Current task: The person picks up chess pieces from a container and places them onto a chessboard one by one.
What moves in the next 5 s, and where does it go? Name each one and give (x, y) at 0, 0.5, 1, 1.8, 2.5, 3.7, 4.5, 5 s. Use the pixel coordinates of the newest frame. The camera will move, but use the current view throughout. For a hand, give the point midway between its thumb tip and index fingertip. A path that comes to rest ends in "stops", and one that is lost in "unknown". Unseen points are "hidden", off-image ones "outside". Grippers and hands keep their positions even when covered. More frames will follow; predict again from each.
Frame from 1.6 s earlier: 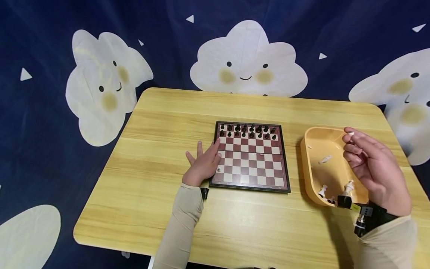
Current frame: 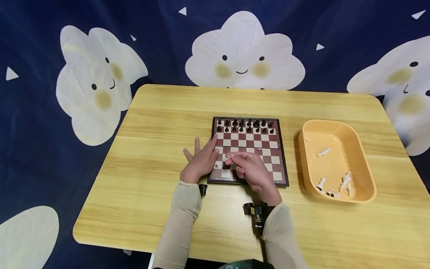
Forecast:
white chess pawn: (228, 155) (229, 157) (226, 160) (224, 164) stops
white chess pawn: hidden hidden hidden hidden (239, 159) (241, 152) (245, 149) (238, 155)
right hand: (227, 157) (229, 156) (226, 159) (223, 163) (237, 149) (237, 150) (243, 147) (238, 158)

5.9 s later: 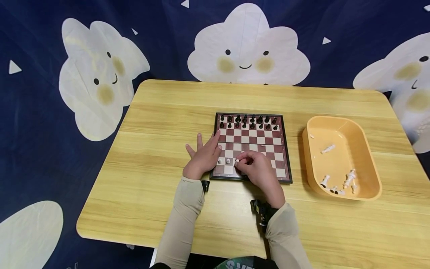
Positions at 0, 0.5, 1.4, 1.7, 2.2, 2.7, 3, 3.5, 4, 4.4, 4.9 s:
small white chess piece: hidden hidden (258, 155) (257, 152) (265, 152) (326, 159) (348, 166) hidden hidden hidden hidden
right hand: (236, 164) (235, 164) (256, 144) (252, 145) (262, 147) (326, 155) (342, 165) (334, 183) (314, 158) (319, 162) unknown

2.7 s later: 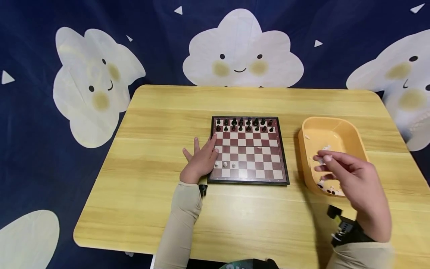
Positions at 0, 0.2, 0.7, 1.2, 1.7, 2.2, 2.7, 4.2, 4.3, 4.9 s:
small white chess piece: (321, 159) (343, 165) hidden hidden hidden hidden hidden hidden hidden hidden
white chess pawn: hidden hidden hidden hidden hidden hidden (313, 147) (242, 163) stops
right hand: (320, 156) (337, 165) (330, 183) (310, 159) (315, 163) unknown

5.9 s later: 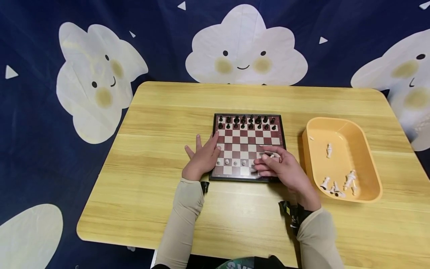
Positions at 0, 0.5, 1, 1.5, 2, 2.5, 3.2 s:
white chess pawn: (271, 155) (263, 157) (257, 162) (252, 162) stops
right hand: (260, 154) (258, 160) (255, 162) (251, 161) (250, 162) stops

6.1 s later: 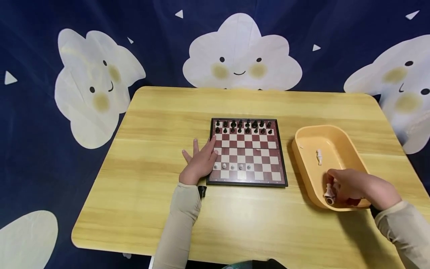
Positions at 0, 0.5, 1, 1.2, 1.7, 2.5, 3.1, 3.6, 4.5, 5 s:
tall white chess piece: hidden (338, 183) (340, 147) (340, 146) (317, 166) hidden hidden hidden hidden hidden
right hand: (338, 194) (337, 189) (344, 151) (348, 148) (333, 157) (261, 171) (258, 169) unknown

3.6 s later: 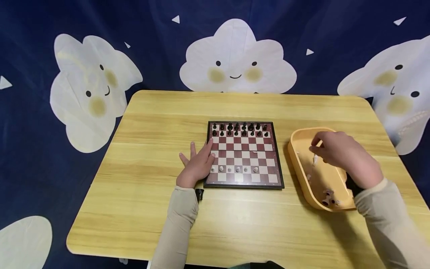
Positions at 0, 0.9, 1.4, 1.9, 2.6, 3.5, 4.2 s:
slender white chess piece: hidden (305, 140) (299, 142) (275, 151) (314, 148) hidden hidden
small white chess piece: hidden hidden hidden hidden hidden (328, 173) (308, 169)

